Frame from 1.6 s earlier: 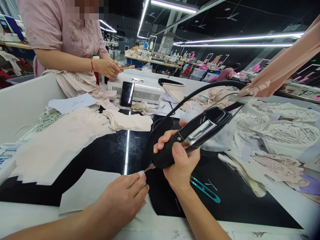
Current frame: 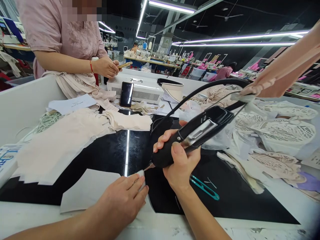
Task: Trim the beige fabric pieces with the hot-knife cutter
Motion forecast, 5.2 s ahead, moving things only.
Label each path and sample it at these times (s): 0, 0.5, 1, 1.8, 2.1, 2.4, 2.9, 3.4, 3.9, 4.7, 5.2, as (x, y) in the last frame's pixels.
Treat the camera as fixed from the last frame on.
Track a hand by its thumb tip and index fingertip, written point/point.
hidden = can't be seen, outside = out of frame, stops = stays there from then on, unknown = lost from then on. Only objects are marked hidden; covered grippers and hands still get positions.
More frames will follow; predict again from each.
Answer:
black hot-knife cutter: (193, 135) (189, 136) (185, 137) (180, 138) (186, 134) (206, 145) (215, 154) (210, 151) (204, 151) (219, 162) (227, 162)
beige fabric piece: (101, 187) (101, 188) (100, 189) (101, 187) (99, 184) (99, 180) stops
left hand: (146, 195)/(147, 186) (145, 194)/(146, 187) (144, 195)/(146, 186) (145, 192)/(146, 185) (141, 181)/(143, 174) (133, 171)/(137, 164) (145, 196)/(150, 186) (144, 195)/(149, 186) (147, 195)/(150, 186) (144, 193)/(147, 188) (143, 194)/(146, 193)
right hand: (170, 140)/(178, 129) (166, 140)/(177, 128) (163, 140)/(171, 132) (159, 140)/(167, 136) (160, 140)/(173, 131) (175, 147)/(188, 139) (183, 154)/(194, 149) (179, 152)/(191, 148) (178, 151)/(189, 149) (186, 162)/(200, 155) (192, 160)/(209, 145)

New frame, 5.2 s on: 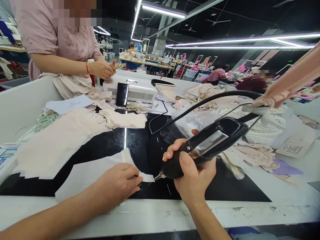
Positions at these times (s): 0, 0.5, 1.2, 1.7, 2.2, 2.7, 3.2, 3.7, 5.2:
black hot-knife cutter: (205, 147) (185, 139) (195, 142) (192, 147) (201, 148) (197, 140) (190, 135) (173, 131) (170, 128)
beige fabric piece: (100, 174) (100, 174) (100, 173) (99, 173) (98, 173) (113, 169) (123, 184) (120, 184) (119, 184)
left hand: (139, 185)/(142, 184) (138, 187)/(142, 184) (138, 187)/(141, 185) (138, 187)/(140, 185) (139, 187)/(141, 186) (127, 166)/(130, 167) (133, 165)/(134, 166) (130, 172)/(135, 162) (130, 173)/(131, 164)
right hand: (178, 147)/(192, 134) (161, 142)/(175, 129) (169, 144)/(184, 130) (166, 150)/(179, 136) (174, 150)/(189, 133) (175, 140)/(185, 138) (170, 138)/(180, 132) (157, 134)/(166, 128) (153, 132)/(161, 127)

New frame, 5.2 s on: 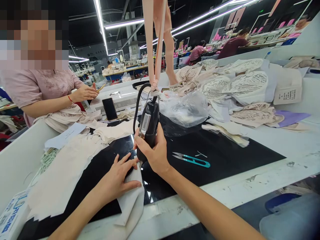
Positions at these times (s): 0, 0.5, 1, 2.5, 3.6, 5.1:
black hot-knife cutter: (149, 127) (149, 127) (149, 127) (147, 130) (154, 134) (169, 136)
beige fabric piece: (130, 197) (130, 198) (130, 199) (130, 200) (130, 202) (126, 190)
left hand: (138, 182)/(136, 172) (137, 182)/(137, 171) (137, 182)/(138, 169) (136, 183)/(138, 171) (133, 182)/(136, 170) (128, 169)/(137, 166)
right hand: (134, 136)/(142, 128) (135, 136)/(143, 128) (135, 137)/(142, 129) (133, 140)/(140, 131) (136, 143)/(144, 135) (151, 146)/(158, 130)

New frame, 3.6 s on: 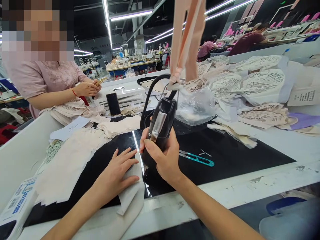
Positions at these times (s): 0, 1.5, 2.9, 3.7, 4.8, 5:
black hot-knife cutter: (160, 130) (183, 134) (153, 120) (154, 122) (151, 125) (151, 126)
beige fabric piece: (131, 195) (127, 184) (127, 184) (127, 185) stops
left hand: (135, 176)/(138, 165) (130, 163)/(139, 161) (129, 165)/(139, 162) (127, 166)/(138, 165) (132, 172)/(142, 171) (132, 172)/(143, 172)
right hand: (141, 138)/(149, 131) (157, 142)/(164, 126) (131, 125)/(138, 121) (134, 128)/(142, 124) (136, 132)/(144, 127) (135, 133)/(143, 129)

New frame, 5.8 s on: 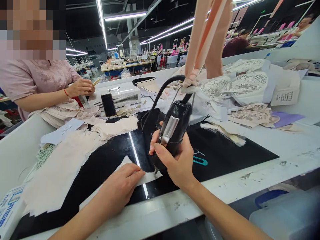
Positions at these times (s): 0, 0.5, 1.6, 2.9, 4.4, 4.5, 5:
black hot-knife cutter: (171, 132) (172, 131) (152, 129) (164, 103) stops
beige fabric piece: (116, 183) (114, 183) (110, 186) (120, 177) (117, 128) stops
left hand: (134, 177)/(146, 176) (136, 181)/(147, 181) (135, 181)/(148, 179) (127, 143)/(129, 145) (108, 126)/(108, 123) (111, 124)/(113, 121) (118, 132)/(116, 126)
right hand: (151, 142)/(161, 138) (150, 140)/(159, 135) (136, 138)/(145, 133) (132, 176)/(126, 170) (124, 120)/(124, 116) (122, 121)/(123, 117) (122, 128)/(121, 123)

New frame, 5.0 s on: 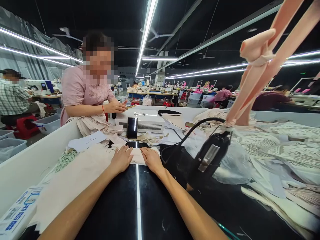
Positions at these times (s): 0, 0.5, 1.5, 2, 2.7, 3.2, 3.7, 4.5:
beige fabric piece: (75, 180) (75, 180) (78, 187) (76, 190) outside outside outside outside
left hand: (133, 157)/(132, 149) (104, 150)/(103, 146) (95, 160)/(93, 157) (94, 159)/(92, 156) (118, 185)/(110, 191) (129, 195)/(121, 196) (128, 194)/(120, 200) (130, 203)/(122, 201)
right hand: (138, 154)/(139, 148) (137, 163)/(133, 157) (131, 190)/(125, 187) (132, 192)/(125, 189) (117, 198)/(119, 191) (122, 198)/(125, 204) (126, 199)/(131, 211) (125, 199)/(131, 213)

